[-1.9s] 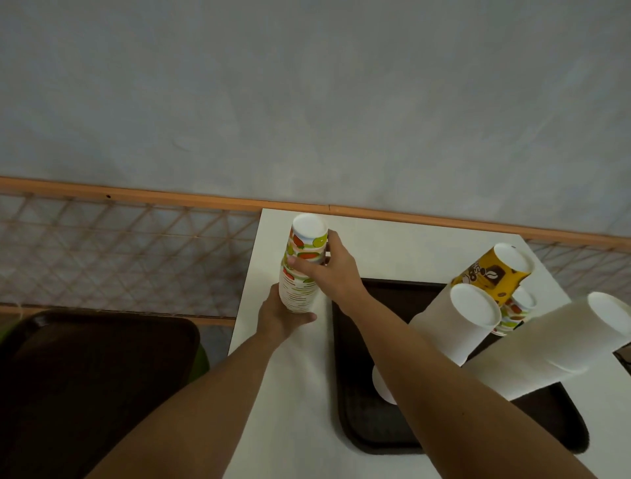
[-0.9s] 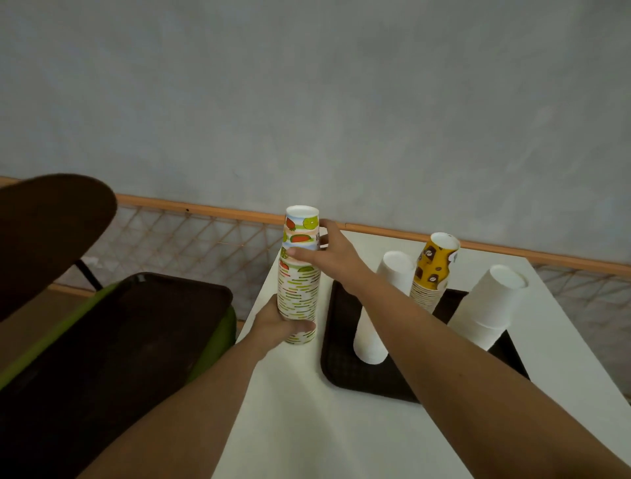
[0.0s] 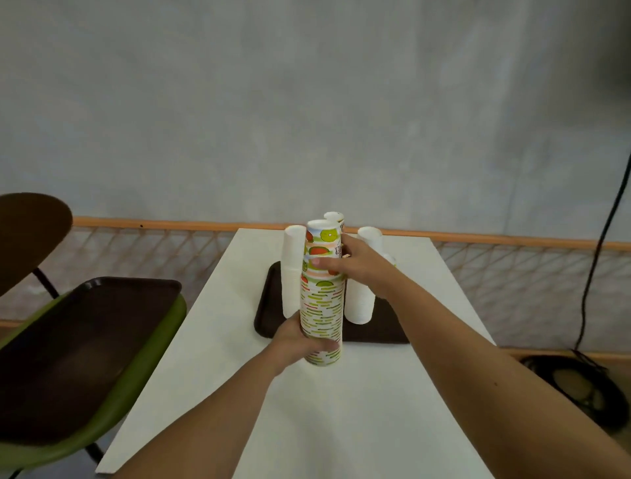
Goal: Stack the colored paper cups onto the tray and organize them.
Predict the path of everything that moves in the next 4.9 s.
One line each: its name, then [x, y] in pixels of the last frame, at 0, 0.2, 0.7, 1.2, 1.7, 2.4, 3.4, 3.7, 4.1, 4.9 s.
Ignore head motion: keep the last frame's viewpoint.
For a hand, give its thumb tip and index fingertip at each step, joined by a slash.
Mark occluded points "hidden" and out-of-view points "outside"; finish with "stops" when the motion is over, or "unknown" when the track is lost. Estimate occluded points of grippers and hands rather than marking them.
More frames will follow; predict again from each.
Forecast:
fruit-print paper cup stack: [322, 293] [359, 306] [425, 286] [425, 279] [408, 288] [400, 279] [399, 271] [411, 264] [406, 279] [395, 277]
small bunch of fruit-print cups: hidden hidden hidden [435, 228] [450, 192] [406, 236] hidden hidden hidden hidden
left hand: [339, 347]/[324, 316] [371, 360]/[355, 326] [443, 340]/[413, 310] [442, 334]/[413, 307] [431, 325]/[407, 301] [426, 309]/[401, 289] [425, 298]/[401, 280] [429, 297]/[406, 280] [429, 297]/[404, 279] [419, 299]/[396, 283]
right hand: [310, 261]/[314, 245] [352, 272]/[354, 254] [426, 248]/[424, 228] [428, 236]/[428, 221] [443, 193]/[446, 185] [402, 240]/[405, 228] [411, 229]/[394, 232] [412, 244]/[401, 233] [411, 229]/[400, 220] [401, 226]/[402, 218]

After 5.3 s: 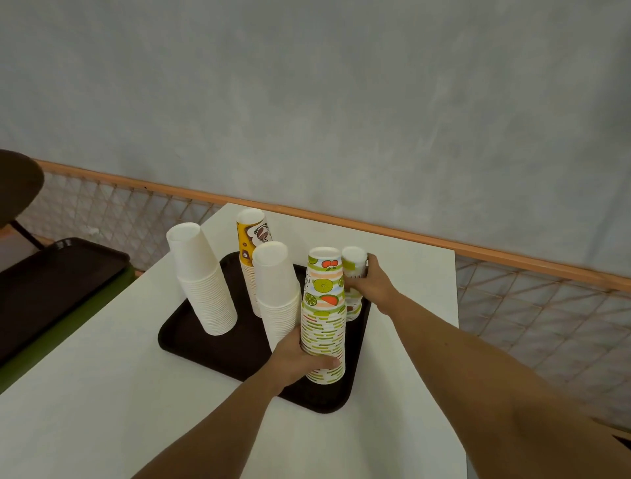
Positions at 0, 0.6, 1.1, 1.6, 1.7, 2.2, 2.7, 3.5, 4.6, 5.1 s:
fruit-print paper cup stack: [323, 316] [328, 316] [333, 326] [329, 350] [328, 348] [326, 332] [323, 325] [334, 317] [333, 331] [328, 323]
small bunch of fruit-print cups: hidden hidden hidden [335, 260] [338, 253] [369, 222] [355, 251] hidden hidden hidden
small bunch of fruit-print cups: hidden hidden hidden hidden hidden hidden hidden hidden [352, 235] [367, 227]
left hand: [340, 360]/[326, 323] [346, 363]/[328, 321] [352, 375]/[337, 335] [349, 378]/[331, 337] [348, 379]/[331, 338] [346, 371]/[329, 332] [343, 362]/[326, 327] [354, 354]/[339, 320] [354, 365]/[338, 328] [348, 355]/[330, 319]
right hand: [336, 280]/[357, 256] [343, 264]/[341, 256] [325, 303]/[323, 280] [325, 277]/[324, 254] [327, 267]/[326, 245] [353, 233]/[366, 216] [339, 264]/[356, 244] [348, 251]/[346, 246] [338, 252]/[339, 232] [347, 242]/[366, 221]

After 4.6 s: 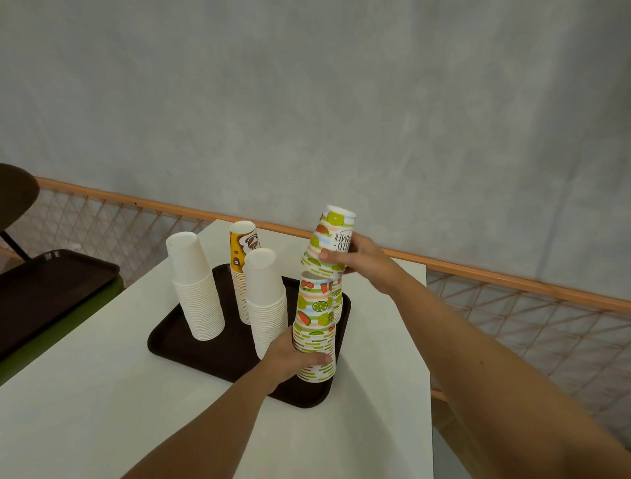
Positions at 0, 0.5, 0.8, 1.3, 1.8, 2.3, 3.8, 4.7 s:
fruit-print paper cup stack: [314, 329] [310, 323] [307, 322] [311, 320] [317, 317] [320, 327] [311, 322] [322, 316]
small bunch of fruit-print cups: [330, 241] [344, 237] [335, 257] [332, 281] hidden hidden hidden hidden
small bunch of fruit-print cups: hidden hidden hidden hidden hidden [319, 289] [330, 274] hidden
left hand: [332, 357]/[318, 327] [327, 350]/[312, 320] [324, 348]/[308, 319] [327, 347]/[313, 319] [335, 345]/[323, 317] [338, 350]/[323, 321] [327, 345]/[315, 319] [338, 341]/[319, 317]
right hand: [318, 256]/[320, 240] [327, 251]/[344, 233] [321, 269]/[338, 250] [328, 263]/[342, 246] [315, 309]/[314, 284] [312, 304]/[311, 284] [323, 262]/[344, 244] [314, 308]/[312, 287]

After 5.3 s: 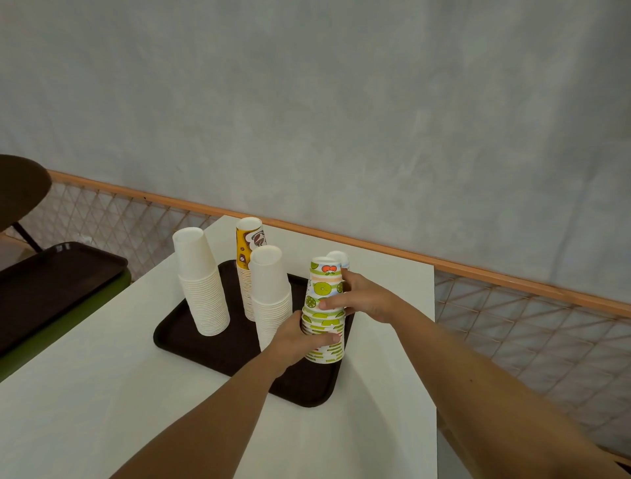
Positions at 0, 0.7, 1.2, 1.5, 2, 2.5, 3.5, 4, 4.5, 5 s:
fruit-print paper cup stack: [324, 311] [321, 319] [317, 320] [317, 320] [323, 314] [322, 328] [316, 312] [325, 302] [332, 316] [327, 304]
small bunch of fruit-print cups: [324, 289] [337, 228] [344, 237] [337, 263] [337, 262] hidden hidden hidden hidden hidden
small bunch of fruit-print cups: hidden hidden hidden hidden hidden [327, 281] [337, 259] [337, 254] hidden hidden
small bunch of fruit-print cups: hidden hidden hidden hidden hidden hidden hidden hidden [337, 284] [343, 219]
left hand: [339, 335]/[322, 312] [335, 337]/[319, 316] [331, 337]/[317, 315] [331, 337]/[316, 317] [338, 333]/[322, 313] [337, 339]/[321, 315] [328, 331]/[315, 312] [337, 320]/[324, 303] [343, 327]/[324, 301] [336, 324]/[322, 306]
right hand: [316, 304]/[316, 280] [328, 239]/[332, 221] [331, 247]/[348, 228] [327, 264]/[345, 242] [316, 308]/[317, 285] [319, 292]/[319, 280] [329, 250]/[348, 235] [330, 267]/[338, 258] [327, 287]/[328, 276] [331, 224]/[337, 217]

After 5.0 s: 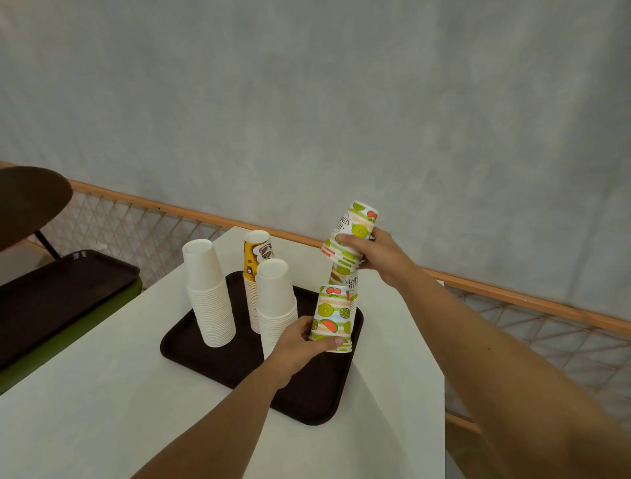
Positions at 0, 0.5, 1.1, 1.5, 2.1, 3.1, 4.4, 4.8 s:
fruit-print paper cup stack: [332, 319] [329, 318] [336, 298] [350, 264] [349, 237] [345, 276] stops
small bunch of fruit-print cups: [350, 234] [350, 247] [346, 260] hidden hidden hidden hidden hidden
left hand: [341, 340]/[327, 321] [338, 337]/[325, 319] [346, 319]/[331, 298] [365, 291]/[347, 263] [326, 255]/[323, 236] [255, 229]/[261, 231] [188, 312]/[191, 300] [196, 289]/[209, 291]
right hand: [338, 238]/[343, 232] [336, 256]/[352, 240] [351, 265]/[351, 271] [345, 269]/[343, 255] [339, 240]/[355, 224] [259, 222]/[267, 215] [192, 319]/[223, 302] [196, 301]/[220, 292]

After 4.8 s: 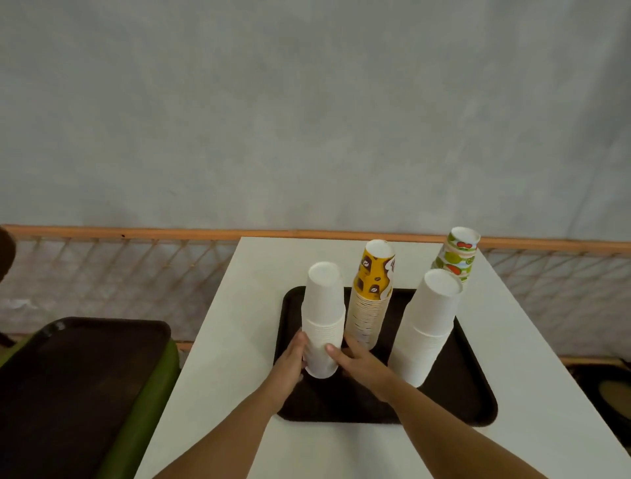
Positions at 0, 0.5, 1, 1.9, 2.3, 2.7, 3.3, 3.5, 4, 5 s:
white paper cup stack: [322, 320] [315, 288] [312, 273] stops
yellow paper cup stack: [372, 295] [372, 295] [372, 295] [372, 295] [372, 295] [370, 293] [360, 273] stops
left hand: [305, 329]/[304, 325] [298, 295]/[302, 296] [293, 282]/[300, 284] [291, 295]/[294, 299] [322, 323]/[327, 326] [341, 313]/[338, 310] [339, 293]/[338, 294] [341, 292]/[338, 290] [337, 300]/[338, 300] [393, 344]/[385, 338]
right hand: [322, 344]/[329, 322] [310, 308]/[327, 296] [321, 288]/[327, 285] [320, 309]/[326, 304] [346, 356]/[354, 343] [353, 337]/[381, 320] [347, 305]/[372, 295] [350, 306]/[371, 292] [352, 318]/[362, 305] [434, 355]/[436, 351]

